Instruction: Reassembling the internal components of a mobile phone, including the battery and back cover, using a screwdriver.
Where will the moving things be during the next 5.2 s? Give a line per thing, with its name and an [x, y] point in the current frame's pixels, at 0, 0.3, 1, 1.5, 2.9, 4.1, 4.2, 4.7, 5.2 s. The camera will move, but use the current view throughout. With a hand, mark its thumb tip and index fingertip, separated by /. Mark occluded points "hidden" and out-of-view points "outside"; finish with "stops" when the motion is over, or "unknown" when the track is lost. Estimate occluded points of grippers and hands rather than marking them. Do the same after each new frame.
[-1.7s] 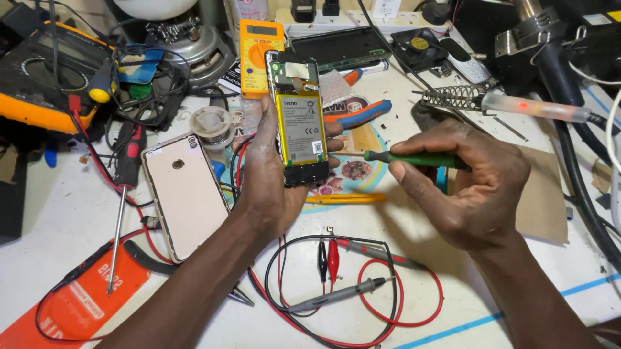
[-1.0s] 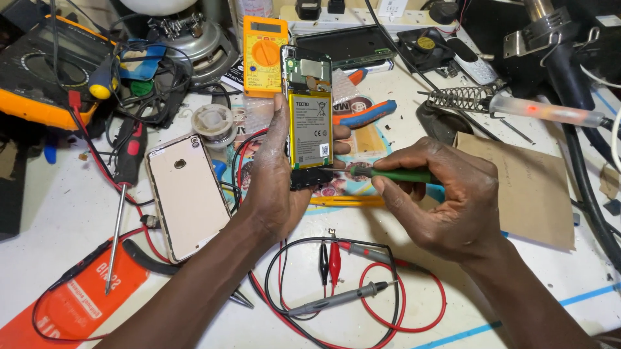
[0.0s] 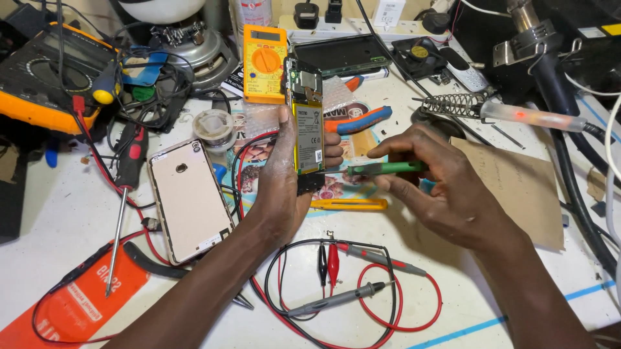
green precision screwdriver: [378, 169] [375, 170] [371, 172] [373, 171] [422, 159] [417, 167] [415, 167] stops
left hand: [279, 112]/[337, 134] [280, 114]/[335, 130] [281, 114]/[336, 132] [302, 115]/[333, 135] [345, 157]/[344, 136] [350, 156]/[348, 143] [349, 155]/[348, 143] [349, 157]/[347, 142] [346, 152]/[344, 145]
right hand: [379, 181]/[372, 158] [384, 171]/[381, 172] [381, 170]/[373, 174] [373, 181]/[365, 157] [432, 152]/[431, 153] [424, 161]/[424, 163] [423, 161]/[423, 163] [424, 160]/[425, 160] [416, 160]/[419, 156]

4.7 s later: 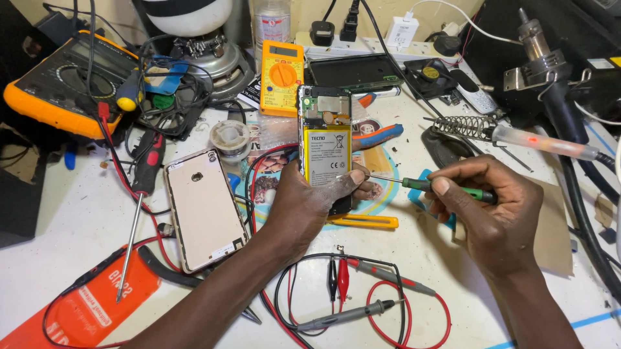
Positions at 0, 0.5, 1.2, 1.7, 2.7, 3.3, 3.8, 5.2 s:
opened phone with yellow-edged battery: [326, 150] [322, 150] [322, 147] [318, 145] [317, 143] [318, 141] [318, 142] [344, 153]
green precision screwdriver: [430, 186] [427, 183] [419, 194] [394, 212] [380, 209] [379, 210] [376, 208] [448, 178]
left hand: [365, 174]/[361, 159] [362, 169]/[359, 162] [325, 133]/[357, 159] [308, 128]/[356, 158] [304, 133]/[341, 130] [305, 133]/[345, 142] [306, 132]/[347, 149] [377, 179]/[376, 163]
right hand: [438, 181]/[439, 181] [430, 181]/[433, 177] [411, 203]/[422, 185] [387, 216]/[391, 206] [387, 213]/[388, 212] [385, 213]/[378, 209] [392, 204]/[395, 219] [450, 186]/[450, 167]

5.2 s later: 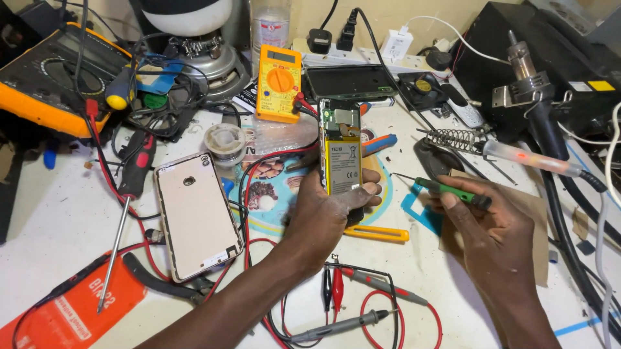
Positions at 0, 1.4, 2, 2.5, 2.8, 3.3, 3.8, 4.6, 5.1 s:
opened phone with yellow-edged battery: [342, 161] [345, 167] [346, 167] [349, 169] [351, 170] [337, 166] stops
green precision screwdriver: [441, 189] [463, 190] [461, 202] [459, 203] [458, 204] [450, 217] [444, 217] [442, 216] [439, 215]
left hand: [374, 188]/[373, 172] [331, 140]/[378, 160] [378, 196]/[380, 164] [386, 192]/[384, 170] [387, 195]/[386, 171] [376, 185]/[375, 161] [374, 182]/[373, 158] stops
right hand: [444, 197]/[444, 178] [470, 195]/[469, 180] [490, 213]/[471, 195] [485, 211]/[467, 194] [486, 212]/[466, 196] [457, 218]/[457, 205] [449, 216]/[451, 205] [445, 216]/[449, 204] [440, 217]/[448, 203]

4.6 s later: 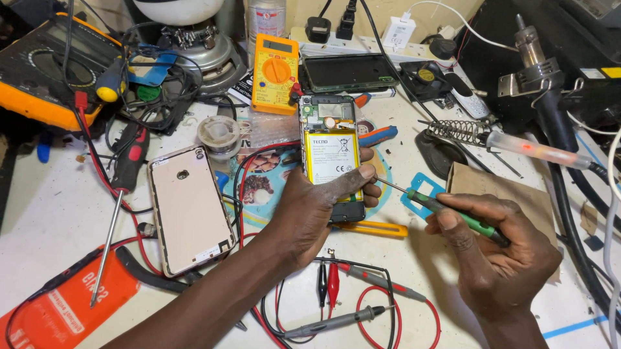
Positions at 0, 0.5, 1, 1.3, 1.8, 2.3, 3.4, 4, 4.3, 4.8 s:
opened phone with yellow-edged battery: [331, 158] [329, 157] [329, 157] [328, 156] [329, 153] [329, 151] [341, 150] [331, 148] stops
green precision screwdriver: [442, 210] [439, 209] [435, 213] [433, 212] [442, 223] [427, 232] [400, 225] [394, 221] stops
left hand: [371, 168]/[372, 152] [368, 170]/[368, 152] [368, 169]/[366, 150] [366, 168]/[366, 149] [346, 141]/[365, 145] [357, 169]/[369, 161] [346, 145]/[360, 157] [334, 140]/[356, 141] stops
right hand: [445, 210]/[450, 197] [440, 211]/[449, 197] [429, 216]/[438, 204] [430, 215]/[439, 206] [440, 222]/[446, 211] [426, 236]/[428, 224] [407, 234]/[414, 222] [405, 229]/[411, 229] [402, 234]/[398, 219] [397, 234]/[393, 206]

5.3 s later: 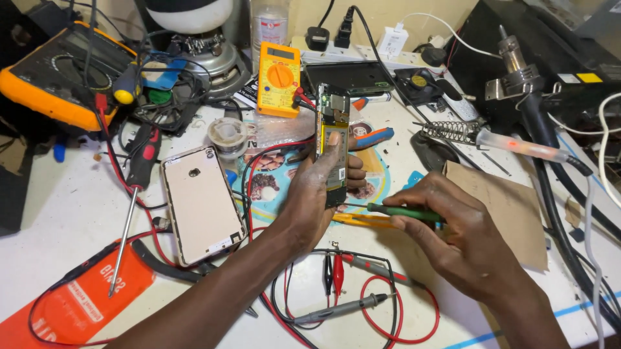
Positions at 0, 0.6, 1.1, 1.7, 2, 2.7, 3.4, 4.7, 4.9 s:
opened phone with yellow-edged battery: [333, 146] [331, 147] [334, 152] [339, 157] [346, 157] [343, 156] stops
green precision screwdriver: [392, 211] [395, 212] [448, 197] [446, 198] [436, 209] [435, 186] [440, 192] [438, 204] [438, 204]
left hand: [336, 135]/[356, 143] [335, 136]/[357, 140] [354, 143]/[358, 161] [372, 182]/[368, 153] [379, 187]/[375, 159] [365, 171]/[371, 171] [364, 175]/[363, 161] [371, 173]/[373, 155] [371, 178]/[372, 153]
right hand: [397, 220]/[388, 206] [401, 223]/[394, 206] [443, 197]/[446, 189] [442, 203]/[446, 191] [430, 215]/[435, 200] [435, 193]/[436, 181] [440, 197]/[443, 184] [438, 210]/[442, 194] [439, 210]/[442, 194]

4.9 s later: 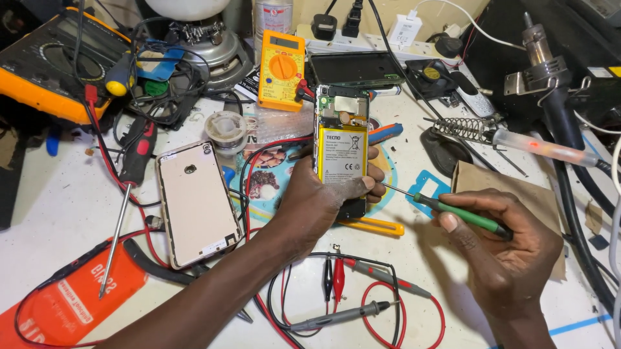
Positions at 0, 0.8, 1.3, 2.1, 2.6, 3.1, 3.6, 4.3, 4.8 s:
green precision screwdriver: [446, 208] [442, 208] [423, 233] [453, 218] [452, 220] [448, 223] [447, 223] [392, 250] [386, 249]
left hand: [375, 180]/[376, 152] [376, 164]/[379, 154] [311, 119]/[370, 142] [379, 186]/[386, 158] [381, 180]/[384, 153] [381, 176]/[381, 153] [355, 140]/[381, 149] [318, 121]/[378, 135] [323, 123]/[380, 133]
right hand: [448, 215]/[451, 198] [444, 216]/[449, 199] [422, 238]/[424, 220] [456, 226]/[463, 207] [452, 225]/[461, 208] [444, 227]/[452, 214] [444, 227]/[453, 211] [388, 255]/[393, 238] [383, 254]/[389, 237]

